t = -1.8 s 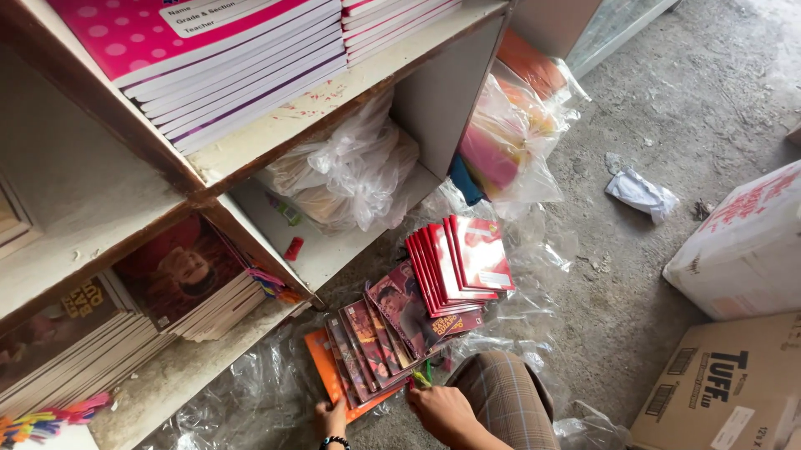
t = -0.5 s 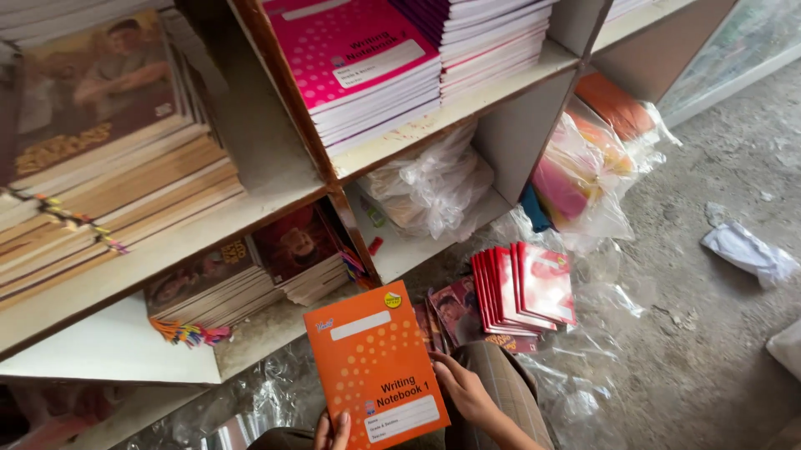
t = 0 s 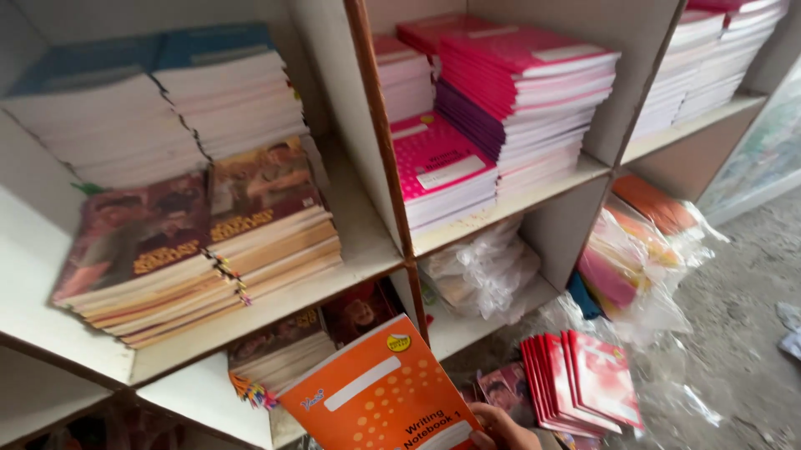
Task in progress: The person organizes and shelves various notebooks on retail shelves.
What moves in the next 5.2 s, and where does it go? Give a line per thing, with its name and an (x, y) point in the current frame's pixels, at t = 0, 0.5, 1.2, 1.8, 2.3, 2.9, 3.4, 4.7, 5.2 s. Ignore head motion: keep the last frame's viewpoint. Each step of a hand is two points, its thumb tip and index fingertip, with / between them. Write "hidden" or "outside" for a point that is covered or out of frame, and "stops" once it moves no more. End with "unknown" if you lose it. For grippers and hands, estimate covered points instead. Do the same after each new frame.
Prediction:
orange writing notebook: (379, 400) (282, 260) (200, 52) (220, 87) (214, 73) (210, 63) (210, 63) (204, 59) (204, 59)
right hand: (477, 430)/(472, 404) (397, 319)/(393, 277) (288, 117)/(280, 92) (281, 105)/(274, 89) (295, 130)/(256, 82) (283, 119)/(249, 73) (283, 120)/(250, 78) (286, 118)/(246, 73) unknown

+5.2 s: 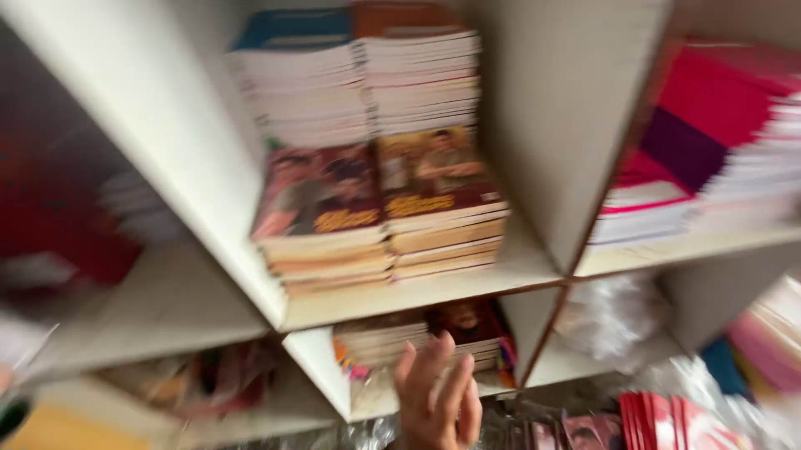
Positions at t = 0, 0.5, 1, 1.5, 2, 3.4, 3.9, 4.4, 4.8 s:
left hand: (456, 365)/(445, 335) outside outside outside outside outside outside outside outside

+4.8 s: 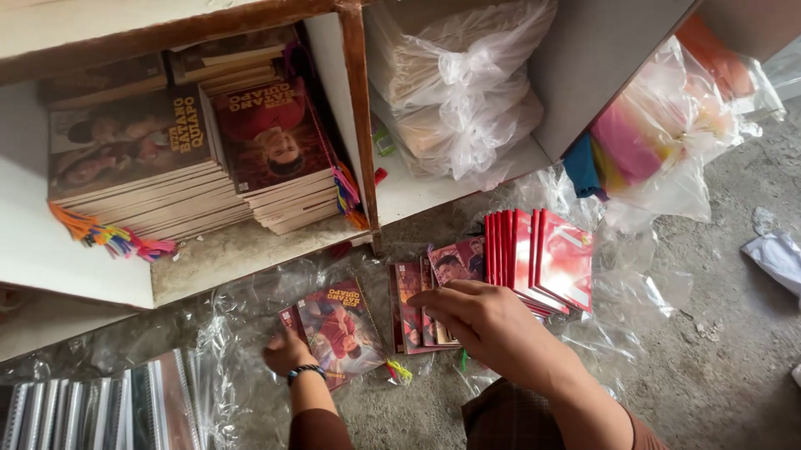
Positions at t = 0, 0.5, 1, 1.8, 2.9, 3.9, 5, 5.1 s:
Batang Quiapo notebook with yellow yarn: (340, 329) (338, 340) (299, 337) (275, 258) (198, 267) hidden outside outside
Batang Quiapo notebook with red yarn: (295, 328) (332, 371) stops
left hand: (287, 325)/(280, 339) (318, 314)/(316, 310) (372, 336)/(355, 265) (246, 283)/(264, 275) (195, 330)/(183, 298) unknown
right hand: (431, 324)/(413, 303) (358, 303)/(319, 270) (351, 331)/(335, 312) (343, 273)/(333, 257) (320, 275)/(310, 237) unknown

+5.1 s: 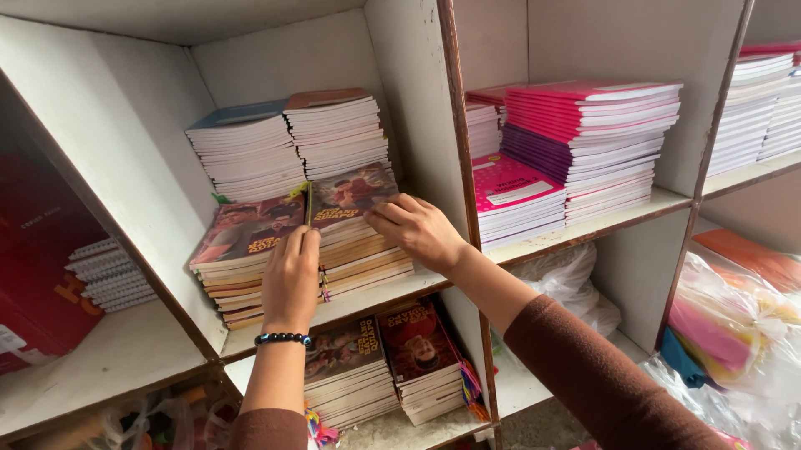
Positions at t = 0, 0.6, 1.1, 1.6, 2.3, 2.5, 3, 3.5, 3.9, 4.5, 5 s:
Batang Quiapo notebook with red yarn: outside outside outside outside outside (437, 437) (389, 426) (248, 262) (240, 252) (245, 234) (243, 230)
left hand: (309, 248)/(312, 235) (313, 258)/(310, 241) outside outside outside/(458, 423) outside/(339, 441) outside (264, 366)/(253, 344) (201, 300)/(190, 287) (210, 298)/(206, 267) (213, 296)/(194, 265)
right hand: (387, 233)/(365, 213) (399, 246)/(371, 225) outside outside outside outside/(474, 442) (458, 444)/(451, 402) (343, 305)/(337, 258) (301, 266)/(298, 236) (316, 264)/(287, 234) (314, 277)/(288, 246)

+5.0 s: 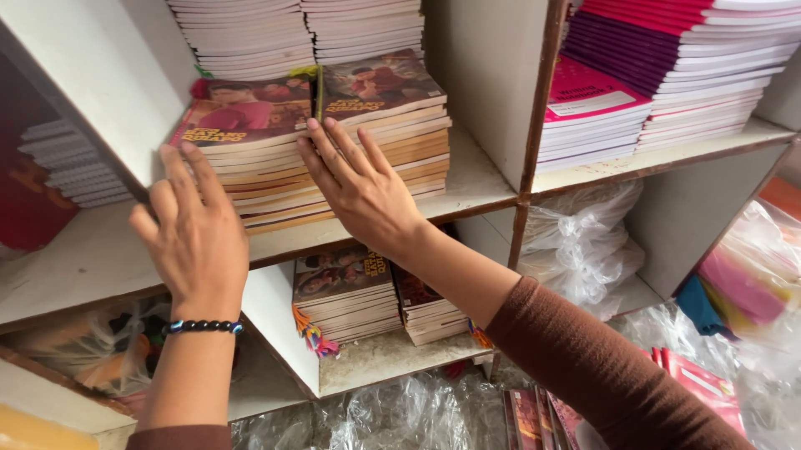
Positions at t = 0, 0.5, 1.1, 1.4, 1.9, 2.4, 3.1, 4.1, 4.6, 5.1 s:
Batang Quiapo notebook with purple yarn: (582, 400) (582, 400) (582, 400) (605, 412) (669, 345) (657, 340) (474, 191) (413, 83) (401, 72) (395, 71)
left hand: (209, 193)/(184, 151) (436, 354)/(423, 328) (558, 437)/(559, 442) outside (594, 399)/(588, 403) (558, 409)/(547, 397) (417, 302)/(361, 255) (374, 153)/(379, 128) (351, 136)/(361, 116) (350, 134)/(356, 115)
right hand: (333, 184)/(304, 139) (489, 395)/(472, 378) (609, 358)/(615, 362) (623, 365)/(615, 359) (642, 342)/(661, 300) (650, 393)/(643, 332) (498, 284)/(507, 225) (455, 146)/(428, 108) (444, 125)/(421, 95) (437, 127)/(414, 97)

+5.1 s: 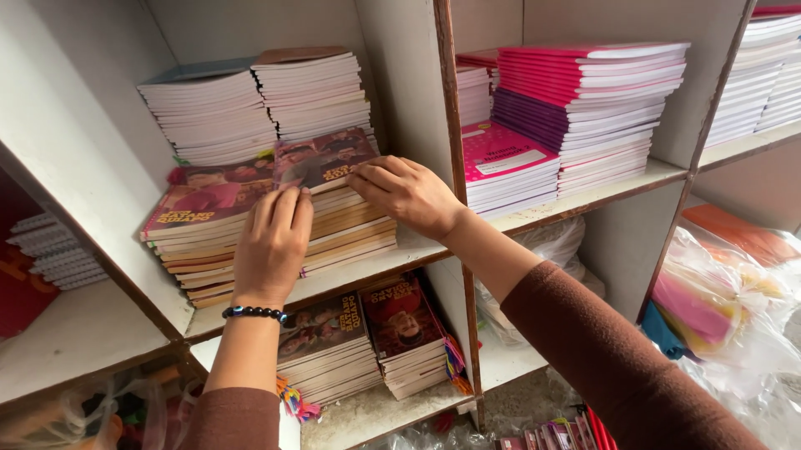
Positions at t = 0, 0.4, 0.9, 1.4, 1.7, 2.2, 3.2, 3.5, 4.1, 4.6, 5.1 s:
Batang Quiapo notebook with purple yarn: (325, 160) (326, 162) (330, 164) hidden hidden hidden (302, 171) stops
Batang Quiapo notebook with pale pink yarn: outside outside outside outside outside outside (411, 424) (277, 319) (174, 246) (171, 223) (181, 209)
left hand: (299, 208)/(302, 192) (297, 209)/(300, 197) (302, 208)/(298, 200) (463, 385)/(455, 370) outside outside outside outside/(268, 433) (160, 318)/(145, 313) (145, 272)/(133, 257) (160, 279)/(137, 236)
right hand: (373, 195)/(349, 175) (373, 194)/(347, 174) (375, 200)/(348, 178) (489, 370)/(482, 358) (549, 440)/(537, 427) (553, 445)/(544, 438) (477, 411)/(464, 404) (368, 331)/(354, 301) (268, 273)/(264, 221) (265, 233)/(239, 223) (281, 231)/(241, 209)

